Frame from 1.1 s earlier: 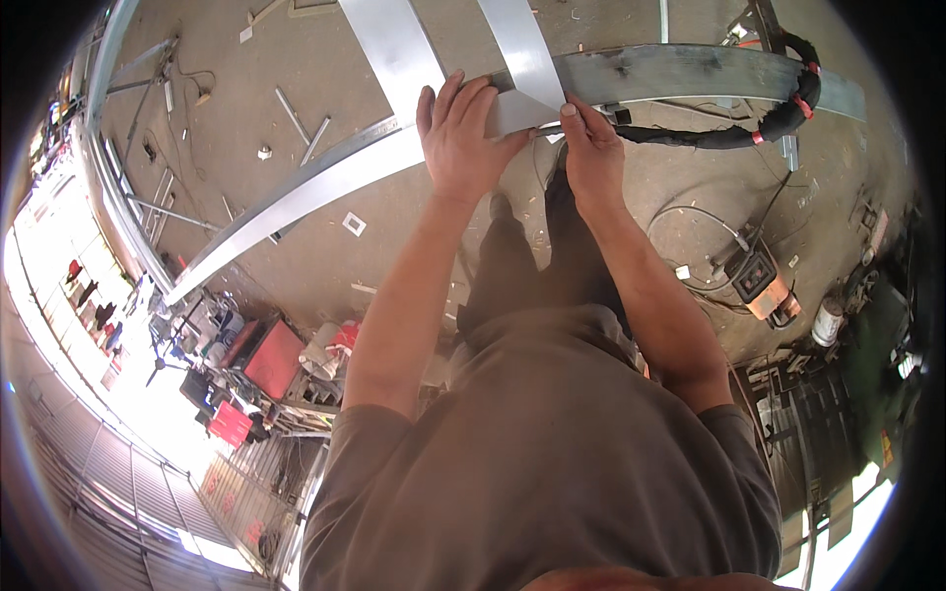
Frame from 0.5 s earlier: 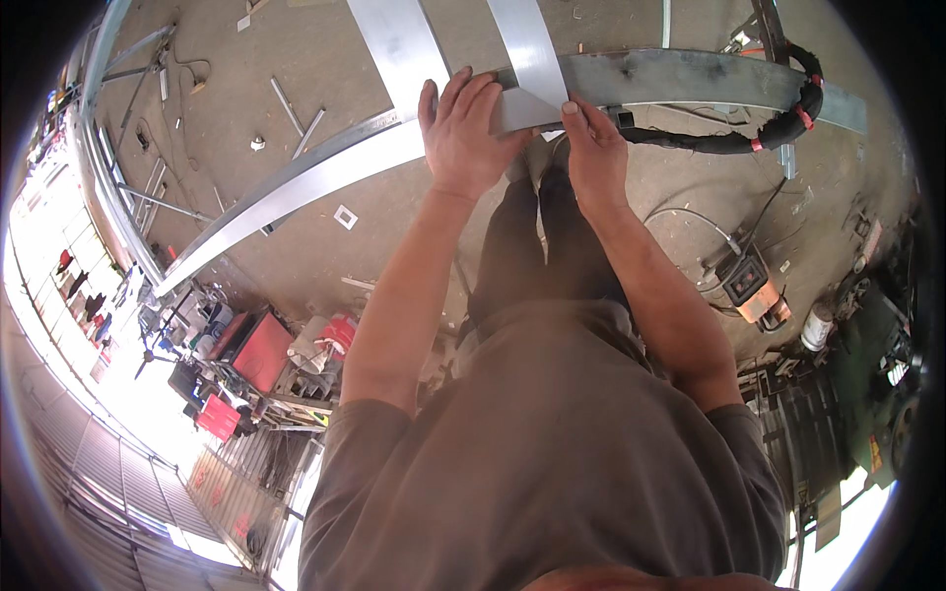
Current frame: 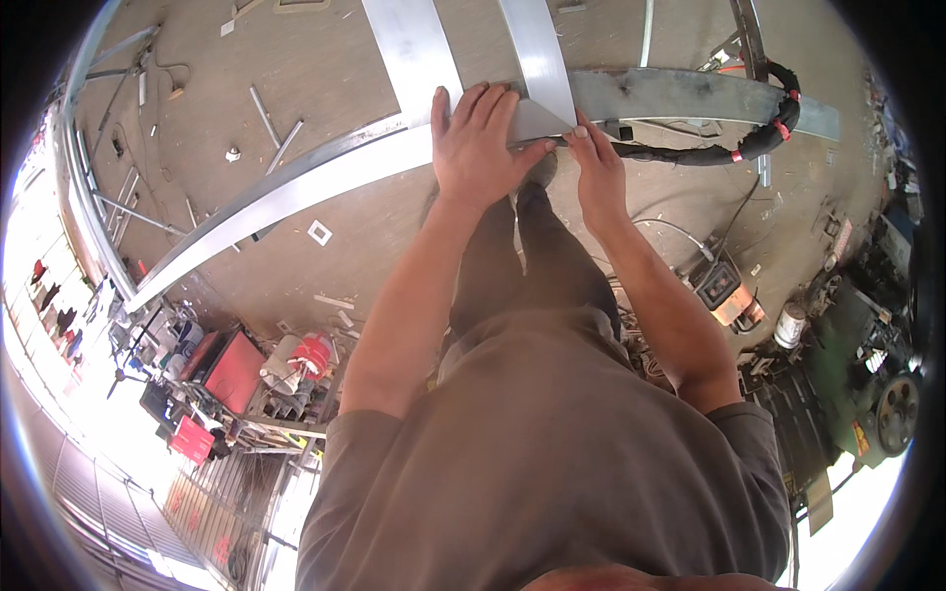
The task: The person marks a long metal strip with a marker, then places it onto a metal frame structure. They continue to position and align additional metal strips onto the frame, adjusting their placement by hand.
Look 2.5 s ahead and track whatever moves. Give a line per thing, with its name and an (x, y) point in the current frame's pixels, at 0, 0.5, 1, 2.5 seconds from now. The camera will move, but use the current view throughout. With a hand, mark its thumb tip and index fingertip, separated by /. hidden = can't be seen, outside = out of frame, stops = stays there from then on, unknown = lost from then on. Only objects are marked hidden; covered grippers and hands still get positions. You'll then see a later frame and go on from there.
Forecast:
left hand: (543, 144)/(514, 95) (538, 149)/(533, 100) (538, 142)/(535, 98) (443, 382)/(450, 373)
right hand: (574, 129)/(572, 115) (581, 136)/(582, 128) (586, 130)/(586, 134) (404, 231)/(403, 223)

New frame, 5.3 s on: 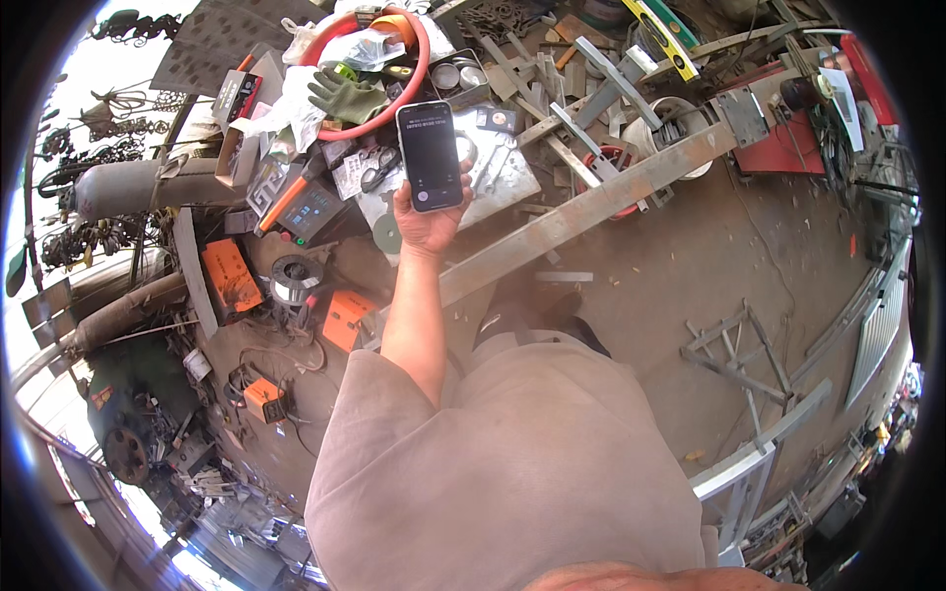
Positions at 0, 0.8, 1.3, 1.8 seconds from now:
black smartphone: (429, 155) (450, 144) (455, 137) hidden
left hand: (399, 185)/(445, 151) (464, 166)/(425, 148) (466, 151)/(435, 130) (587, 252)/(588, 228)

